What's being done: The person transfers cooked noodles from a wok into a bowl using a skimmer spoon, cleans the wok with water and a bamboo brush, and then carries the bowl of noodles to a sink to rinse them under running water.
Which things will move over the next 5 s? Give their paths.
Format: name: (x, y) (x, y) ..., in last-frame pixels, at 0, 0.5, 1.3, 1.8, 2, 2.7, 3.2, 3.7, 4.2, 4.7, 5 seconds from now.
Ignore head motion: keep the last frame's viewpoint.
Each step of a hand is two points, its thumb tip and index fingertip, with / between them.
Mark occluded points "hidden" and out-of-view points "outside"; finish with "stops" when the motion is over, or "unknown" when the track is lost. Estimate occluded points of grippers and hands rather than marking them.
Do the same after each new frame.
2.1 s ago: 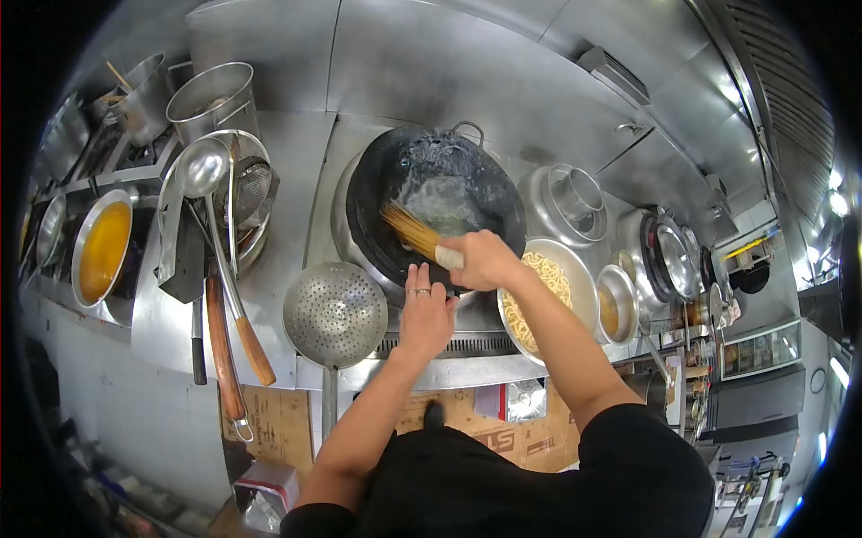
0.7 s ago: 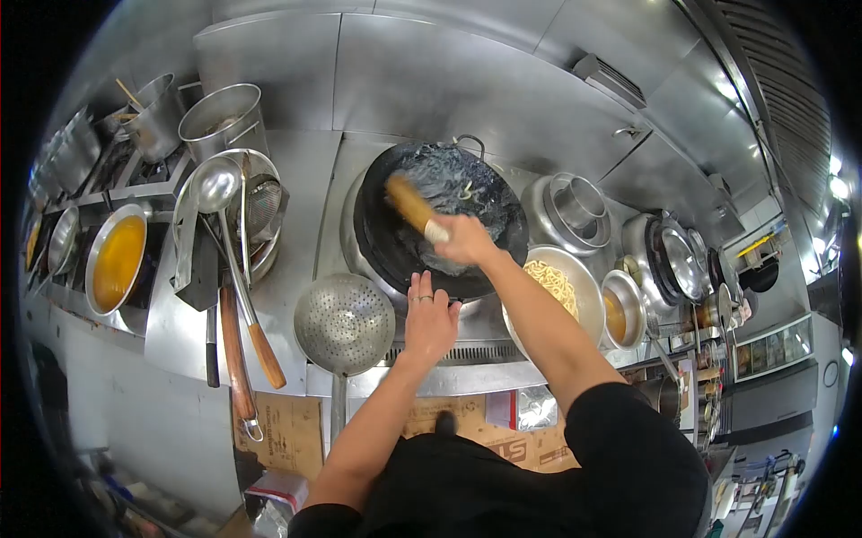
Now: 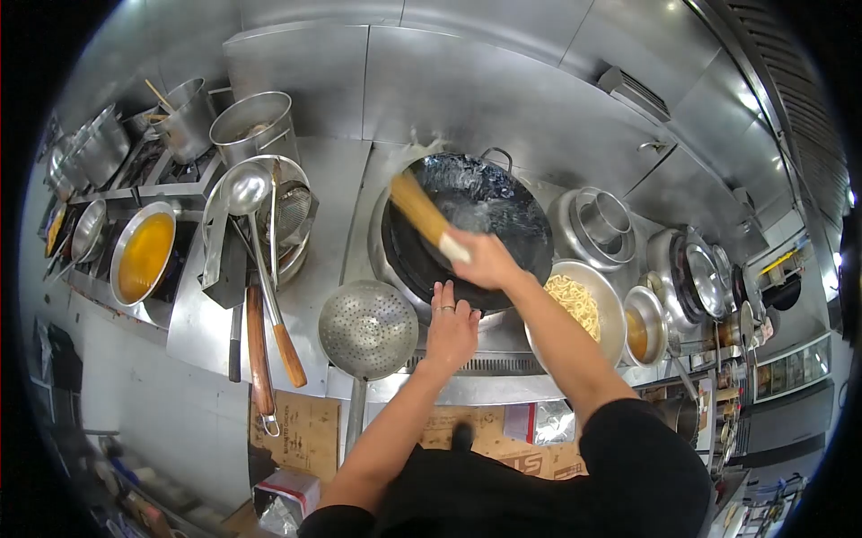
black wok: (470, 231) (472, 233) (468, 234) (519, 152) (537, 159) (473, 230) stops
bamboo wok brush: (427, 218) (460, 256) (521, 172) (551, 181) (564, 187) (530, 177) (582, 221) (503, 284) (363, 324) (390, 336) (374, 347)
left hand: (476, 314)/(464, 309) (477, 311)/(459, 300) (476, 291)/(479, 298) (595, 174)/(582, 181) (625, 165)/(613, 163) (481, 285)/(486, 296) (495, 304)/(498, 314) (518, 353)/(502, 335) (393, 373)/(372, 360) (394, 366)/(375, 336) (513, 330)/(515, 304)
right hand: (462, 263)/(454, 230) (506, 285)/(494, 268) (548, 206)/(543, 191) (583, 202)/(573, 185) (590, 202)/(580, 187) (567, 205)/(557, 183) (606, 249)/(598, 240) (535, 361)/(544, 322) (484, 430)/(480, 394) (533, 430)/(529, 418) (559, 392)/(554, 381)

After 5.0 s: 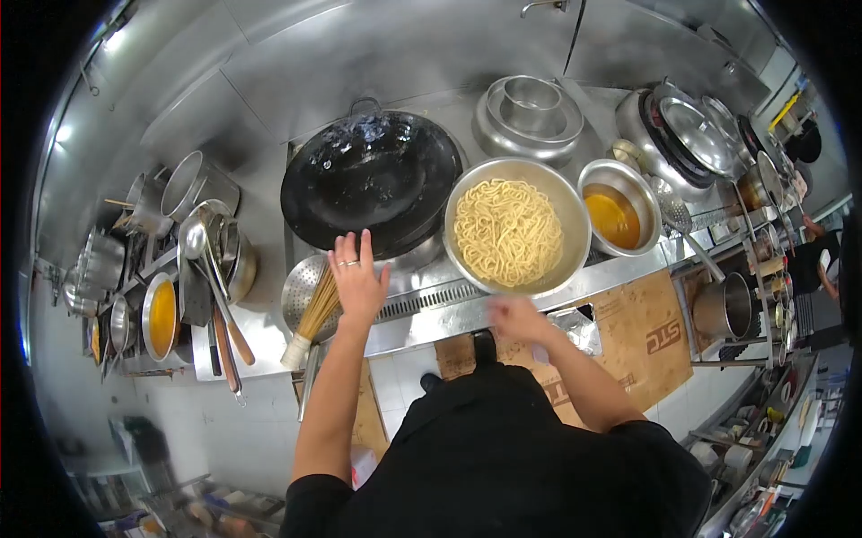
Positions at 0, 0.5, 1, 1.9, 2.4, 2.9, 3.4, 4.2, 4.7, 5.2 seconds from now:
small steel water pot: (531, 105) (528, 103) (544, 99) (508, 45) (535, 105) (531, 95) (464, 138) (519, 98) (527, 107) (527, 107)
left hand: (383, 262)/(362, 238) (414, 238)/(398, 245) (395, 247)/(380, 248) (412, 382)/(396, 375) (415, 437)/(402, 434) (372, 299)/(359, 290) (405, 166)/(407, 166) (307, 200)/(292, 189) (244, 344)/(236, 337) (366, 533)/(362, 532)
right hand: (495, 312)/(490, 300) (534, 123)/(547, 102) (538, 111)/(539, 105) (482, 56)/(484, 50) (521, 117)/(524, 113) (537, 84)/(548, 85) (461, 129)/(463, 111) (514, 80)/(529, 81) (474, 153)/(476, 141) (406, 374)/(413, 357)

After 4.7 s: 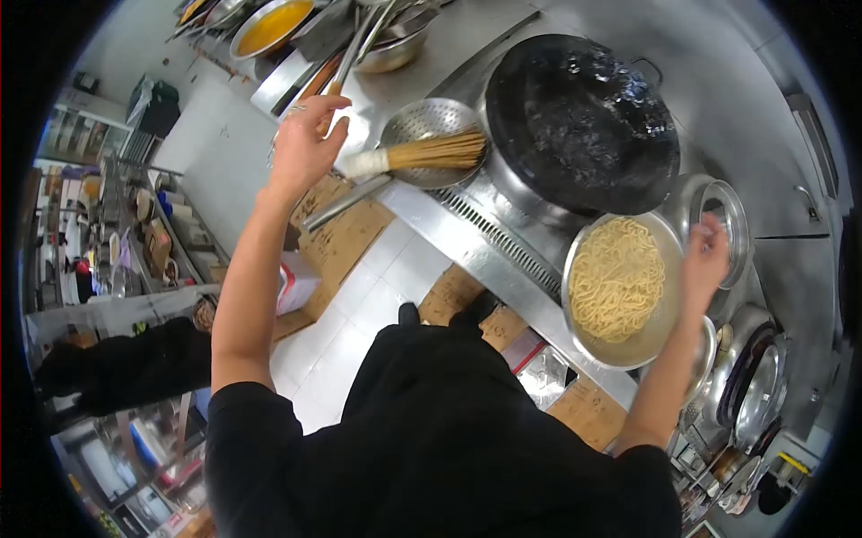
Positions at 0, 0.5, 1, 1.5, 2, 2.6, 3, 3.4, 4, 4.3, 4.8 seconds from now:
bamboo wok brush: (415, 155) (415, 155) (415, 155) (415, 155) (415, 155) (415, 155) (415, 155) (415, 155) (415, 155) (415, 155) (371, 130)
perforated steel skimmer: (432, 143) (432, 143) (432, 143) (432, 143) (432, 143) (432, 143) (432, 143) (432, 143) (432, 143) (432, 143) (398, 125)
bunch of utensils (mesh strainer, ladle, spatula, tongs): (357, 34) (357, 34) (357, 34) (357, 34) (368, 31) (356, 32) (347, 12) (486, 18) (573, 121) stops
left hand: (340, 120)/(339, 104) (254, 357)/(251, 353) (229, 238)/(225, 227) (273, 52)/(278, 64) (306, 24)/(327, 42) (309, 30)/(321, 41) (299, 20)/(317, 26) (422, 6)/(434, 23) (559, 91)/(538, 104) (439, 89)/(436, 80) (321, 160)/(317, 158)
right hand: (692, 229)/(700, 222) (424, 272)/(443, 265) (388, 263)/(398, 259) (345, 61)/(358, 73) (336, 42)/(337, 60) (318, 55)/(336, 55) (319, 48)/(338, 46) (429, 51)/(453, 53) (529, 108)/(516, 115) (506, 181)/(500, 189) (327, 171)/(328, 175)

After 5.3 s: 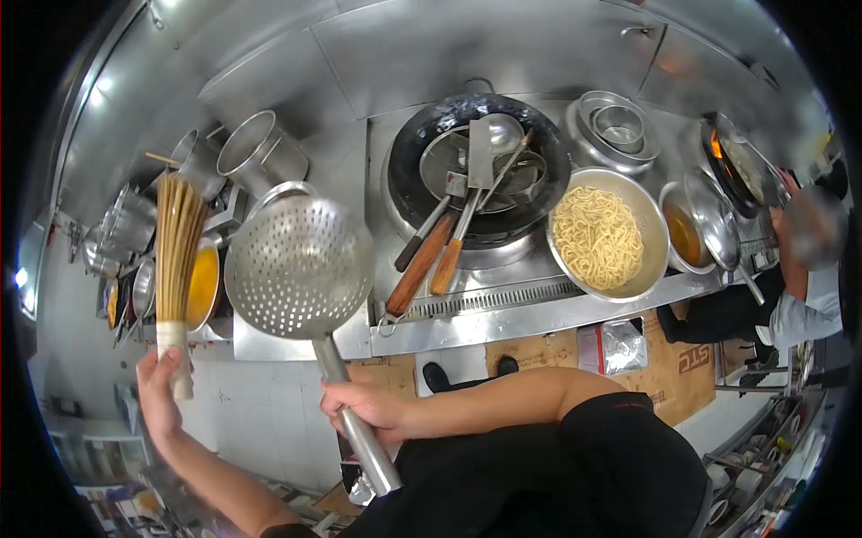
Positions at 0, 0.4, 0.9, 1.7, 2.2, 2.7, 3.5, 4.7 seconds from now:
bamboo wok brush: (176, 276) (414, 141) (440, 159) (448, 156) (448, 156) hidden hidden hidden
perforated steel skimmer: (299, 268) (520, 110) (515, 122) (515, 122) (515, 122) hidden hidden hidden
steel colander bowl of noodles: (606, 235) (606, 235) (606, 235) (609, 237) (617, 258) (609, 285) outside outside
left hand: (176, 351)/(177, 346) (407, 173)/(392, 189) (434, 187)/(423, 188) (565, 243)/(557, 242) (565, 258)/(565, 252) (564, 256)/(554, 250) outside outside
right hand: (327, 397)/(333, 396) (502, 206)/(521, 205) (514, 200)/(521, 196) (665, 258)/(668, 264) (669, 294)/(669, 300) (661, 326)/(665, 327) outside outside

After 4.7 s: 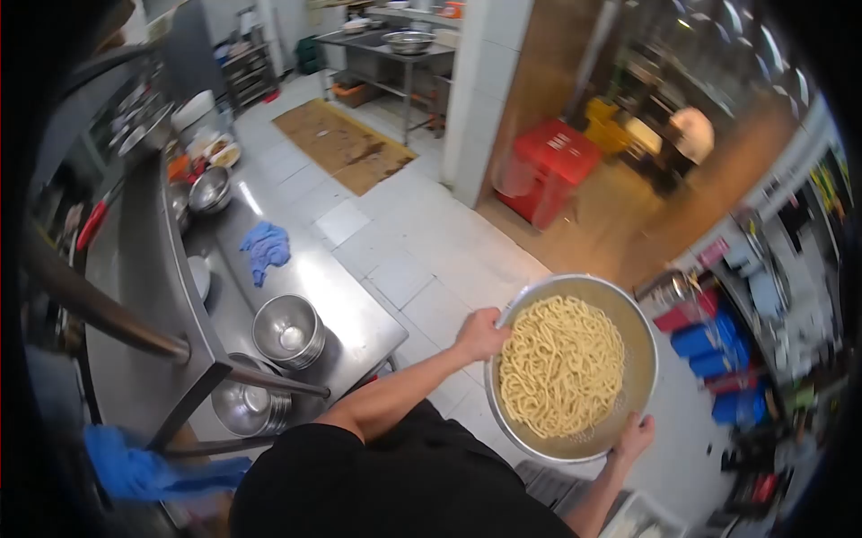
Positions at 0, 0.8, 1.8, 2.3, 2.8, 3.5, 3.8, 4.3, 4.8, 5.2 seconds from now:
steel colander bowl of noodles: (571, 367) (361, 134) (307, 97) (307, 49) (327, 26) (368, 53) (366, 50) (361, 43) stops
left hand: (506, 330)/(495, 333) (305, 183)/(307, 189) (281, 114)/(281, 115) (280, 59)/(279, 58) (306, 30)/(306, 30) (353, 57)/(353, 58) (351, 54)/(349, 57) (358, 41)/(360, 43) (365, 37)/(366, 39) (345, 42)/(344, 44)
right hand: (633, 415)/(633, 426) (416, 97)/(422, 96) (328, 75)/(333, 79) (326, 39)/(328, 43) (348, 21)/(351, 23) (383, 45)/(387, 45) (371, 31)/(376, 26) (365, 30)/(366, 32) (353, 38)/(357, 35) (327, 71)/(331, 73)

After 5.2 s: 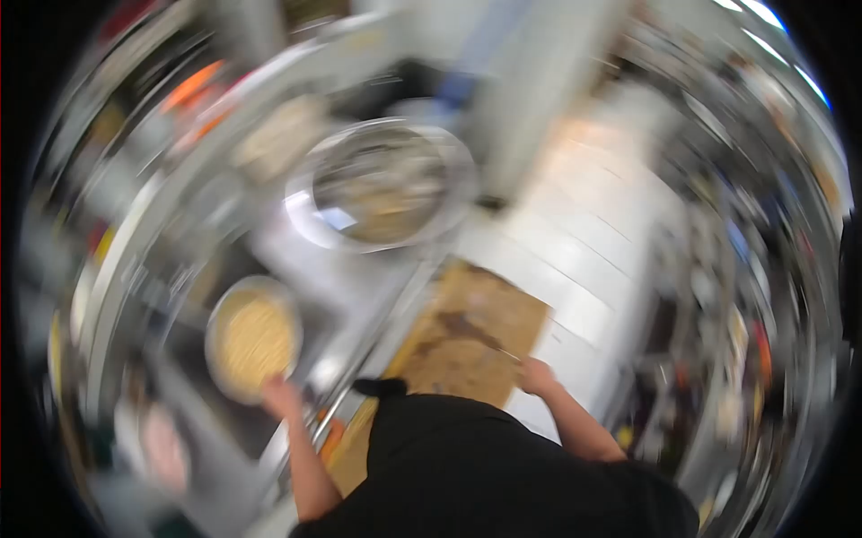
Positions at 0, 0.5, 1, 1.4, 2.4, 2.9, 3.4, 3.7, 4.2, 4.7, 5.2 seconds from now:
small steel bowl: hidden (736, 226) (736, 226) (736, 226) (736, 226) (736, 226) (734, 281) (697, 309) (606, 353) (313, 392) (232, 348)
left hand: (280, 376)/(279, 381) (414, 383)/(401, 390) (566, 297)/(559, 297) (655, 266)/(651, 262) (727, 216)/(724, 212) (734, 213)/(731, 212) (735, 265)/(734, 265) (700, 311)/(694, 313) (642, 367)/(646, 360) (558, 494)/(555, 492) (534, 460)/(538, 456)
right hand: (520, 378)/(518, 369) (575, 472)/(572, 475) (618, 452)/(617, 457) (688, 348)/(688, 348) (724, 259)/(724, 259) (646, 301)/(642, 307) (687, 289)/(692, 306) (694, 286)/(708, 300) (611, 334)/(601, 338) (336, 294)/(328, 327) (259, 371)/(250, 355)

